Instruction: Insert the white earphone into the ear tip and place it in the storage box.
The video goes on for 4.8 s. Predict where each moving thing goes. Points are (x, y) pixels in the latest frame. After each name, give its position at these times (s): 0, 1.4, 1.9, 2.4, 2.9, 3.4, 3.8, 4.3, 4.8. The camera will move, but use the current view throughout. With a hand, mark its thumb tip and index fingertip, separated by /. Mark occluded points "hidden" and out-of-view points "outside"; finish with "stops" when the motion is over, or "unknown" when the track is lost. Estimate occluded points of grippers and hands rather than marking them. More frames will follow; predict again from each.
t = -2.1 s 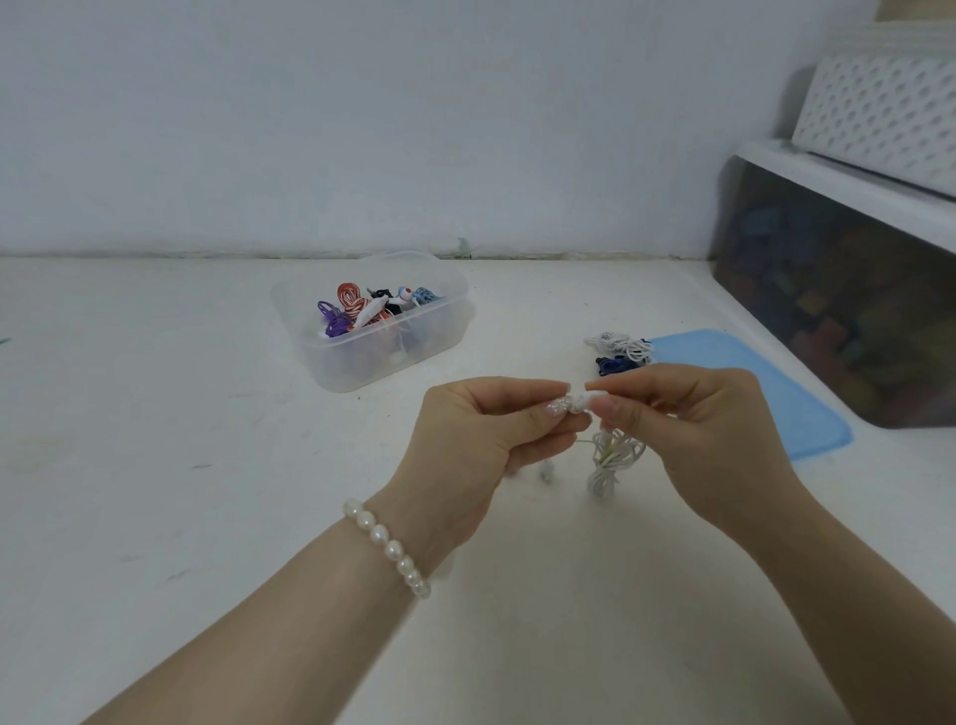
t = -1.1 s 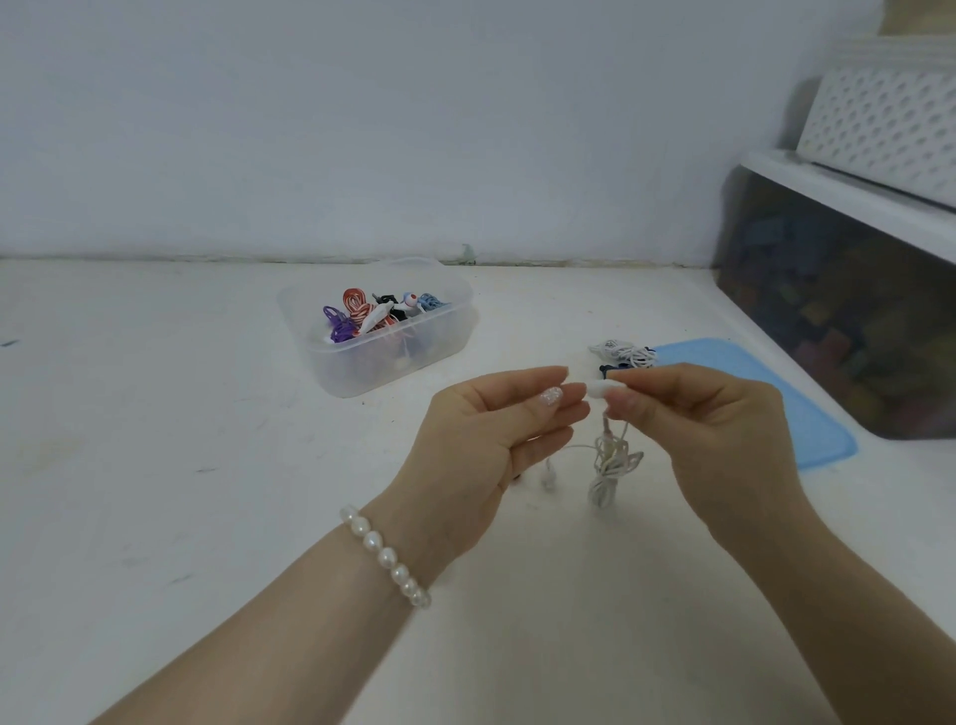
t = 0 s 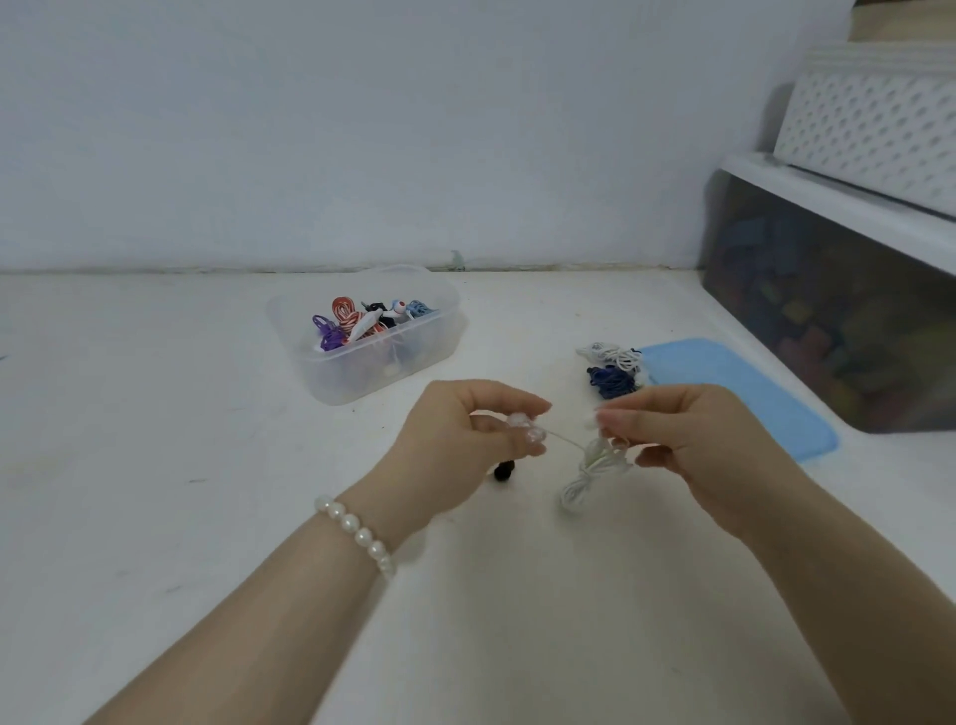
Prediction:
white earphones: (595, 465) (585, 481) (583, 484) (568, 488) stops
white ear tip: hidden (498, 442) (547, 412) (547, 416) (551, 424) (554, 424) (558, 425) (564, 414) (577, 403)
left hand: (542, 435)/(553, 415) (501, 431)/(500, 444) (544, 414)/(553, 413) (536, 412)/(555, 406) (542, 418)/(560, 414) (538, 419)/(550, 411) (541, 419)/(553, 415) (541, 411)/(558, 402) (552, 410)/(565, 391)
right hand: (597, 417)/(590, 418) (563, 406)/(570, 396) (551, 419)/(555, 400) (555, 415)/(562, 401) (557, 417)/(558, 405) (556, 421)/(562, 408) (559, 414)/(564, 410) (566, 416)/(565, 404) (577, 403)/(585, 392)

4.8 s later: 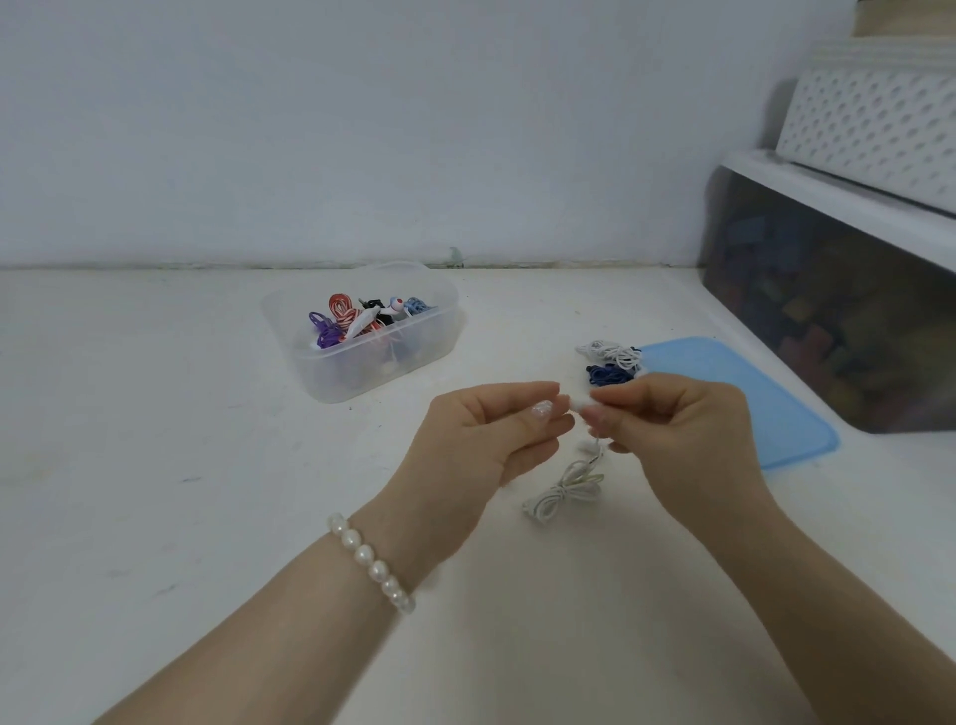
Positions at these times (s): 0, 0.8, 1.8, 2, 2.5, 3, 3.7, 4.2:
white earphones: (566, 486) (561, 371) (427, 310) (404, 299) stops
white earphones: (611, 354) (611, 354) (611, 354) (611, 354) (627, 318) (574, 400) (609, 436) (652, 412)
white ear tip: hidden hidden hidden hidden hidden hidden (482, 466) (531, 392)
left hand: (551, 409)/(564, 390) (547, 400)/(549, 393) (407, 276)/(404, 302) (435, 315)/(439, 327) (464, 373)/(470, 379) (486, 376)/(491, 365) (486, 475)/(485, 455) (527, 395)/(532, 382)
right hand: (576, 403)/(584, 391) (637, 358)/(611, 378) (683, 348)/(671, 378) (628, 375)/(624, 359) (629, 354)/(620, 337) (620, 362)/(614, 356) (613, 381)/(597, 363) (630, 357)/(623, 341)

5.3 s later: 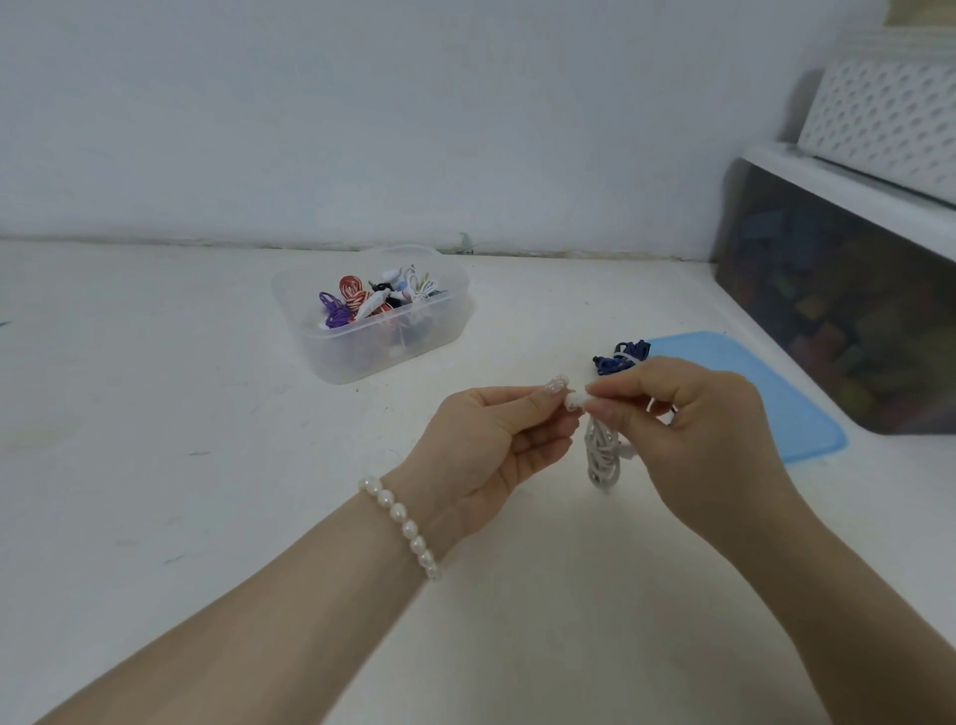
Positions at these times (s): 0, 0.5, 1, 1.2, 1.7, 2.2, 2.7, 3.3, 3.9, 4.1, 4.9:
white earphones: (602, 445) (612, 442) (617, 427) (609, 426) (612, 422) (604, 461) (585, 465) (637, 445) (601, 447) (604, 453) (592, 474)
white ear tip: (571, 399) (581, 387) (596, 370) (603, 364) (652, 341) (610, 393) (603, 403) (595, 413) (580, 412) (577, 423) hidden
white ear tip: hidden hidden hidden hidden hidden hidden hidden (491, 454) (487, 442) (528, 401) (567, 392)
left hand: (567, 389)/(580, 400) (576, 390)/(595, 393) (578, 373)/(613, 366) (570, 365)/(600, 354) (596, 396)/(623, 409) (598, 394)/(606, 431) (587, 385)/(596, 426) (495, 449)/(499, 427) (491, 437)/(491, 435) (525, 408)/(522, 400) (556, 395)/(570, 388)
right hand: (581, 399)/(579, 390) (593, 387)/(585, 388) (603, 369)/(607, 357) (609, 365)/(616, 353) (667, 355)/(637, 343) (607, 393)/(583, 385) (567, 404)/(569, 383) (611, 367)/(607, 369) (594, 382)/(595, 381) (583, 389)/(587, 388) (572, 398)/(583, 400)

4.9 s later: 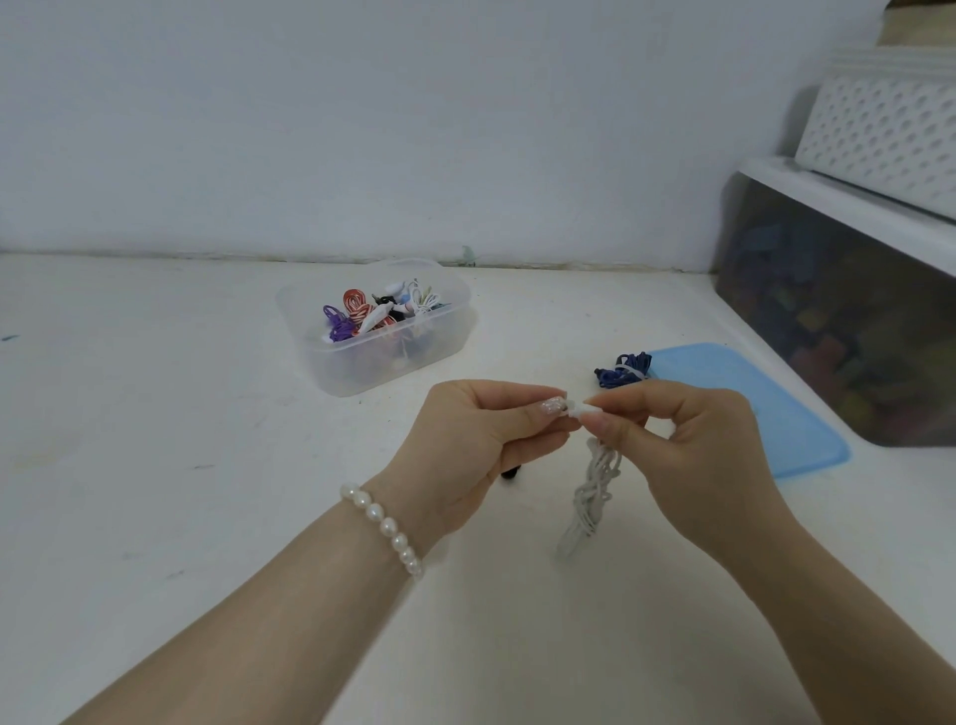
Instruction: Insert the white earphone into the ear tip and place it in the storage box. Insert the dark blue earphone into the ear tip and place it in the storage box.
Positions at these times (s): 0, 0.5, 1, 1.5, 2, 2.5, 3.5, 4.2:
white earphones: (595, 487) (597, 487) (600, 488) (598, 482) (601, 455) (609, 439) (324, 281) (304, 323)
white ear tip: (569, 405) (572, 409) (574, 416) (583, 409) (593, 389) (609, 361) hidden hidden
left hand: (558, 408)/(571, 401) (562, 409)/(577, 403) (559, 410)/(572, 403) (565, 408)/(580, 402) (569, 387)/(583, 369) (600, 429)/(572, 396) (371, 286)/(293, 282) (516, 383)/(500, 387)
right hand: (574, 411)/(585, 414) (576, 410)/(588, 417) (575, 412)/(589, 421) (589, 403)/(587, 405) (596, 388)/(601, 382) (627, 379)/(607, 370) (690, 325)/(657, 335) (603, 386)/(618, 363)

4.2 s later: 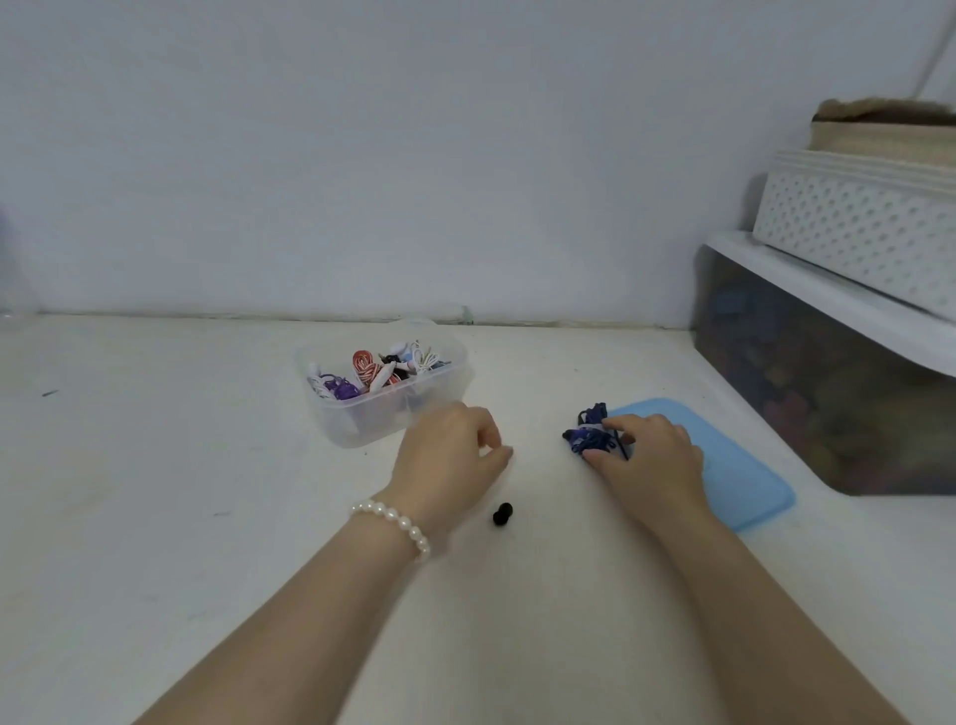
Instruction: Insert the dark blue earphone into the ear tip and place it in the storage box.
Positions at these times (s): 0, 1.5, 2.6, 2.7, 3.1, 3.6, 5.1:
dark blue earphones: (595, 435) (542, 455) (579, 538) (578, 540) (563, 528) (573, 540) (574, 542)
black ear tip: (505, 510) hidden (562, 454) (565, 456) (563, 461) stops
left hand: (507, 436)/(494, 440) (503, 443)/(495, 447) (554, 463)/(569, 453) (555, 462)/(572, 455) (558, 464)/(574, 465) stops
right hand: (587, 438)/(602, 416) (562, 518)/(539, 517) (603, 460)/(574, 439) (600, 460)/(571, 442) (585, 452)/(566, 439) (571, 456)/(562, 449) (564, 460)/(557, 452)

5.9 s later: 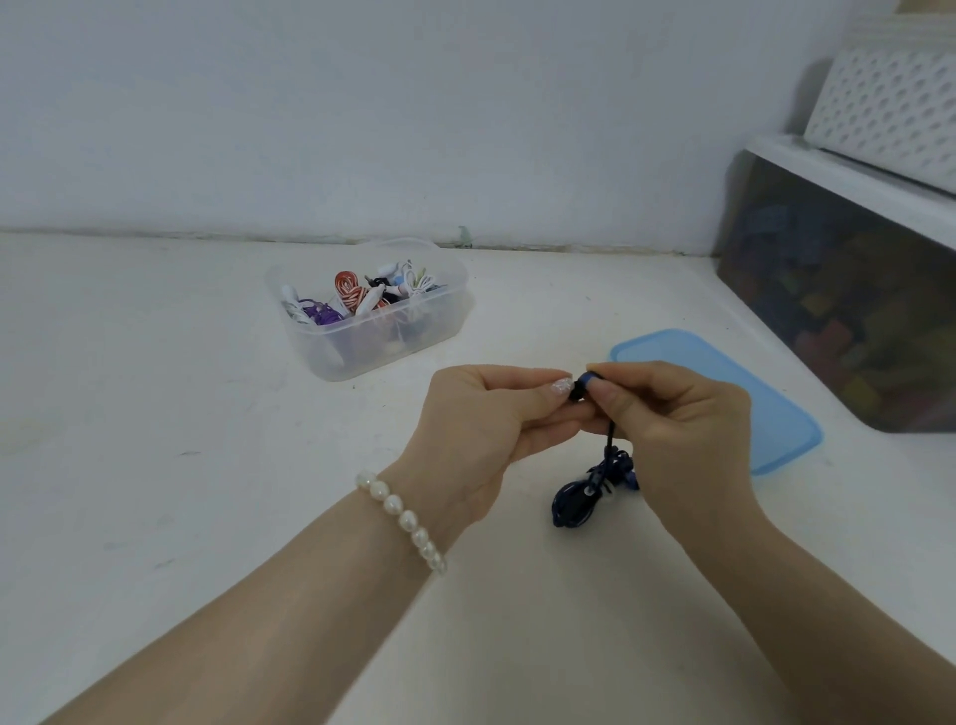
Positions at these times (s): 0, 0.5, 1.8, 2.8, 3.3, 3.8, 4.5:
black ear tip: (577, 390) (575, 397) (592, 371) (590, 388) (594, 367) (594, 393) (594, 376)
left hand: (566, 390)/(579, 383) (570, 400)/(583, 394) (584, 382)/(601, 372) (589, 380)/(600, 404) (589, 380)/(596, 376) (594, 395)/(607, 404) (588, 377)/(601, 389)
right hand: (587, 380)/(585, 371) (580, 387)/(569, 376) (602, 372)/(597, 360) (600, 382)/(591, 370) (606, 377)/(605, 376) (589, 394)/(600, 389) (616, 389)/(594, 386)

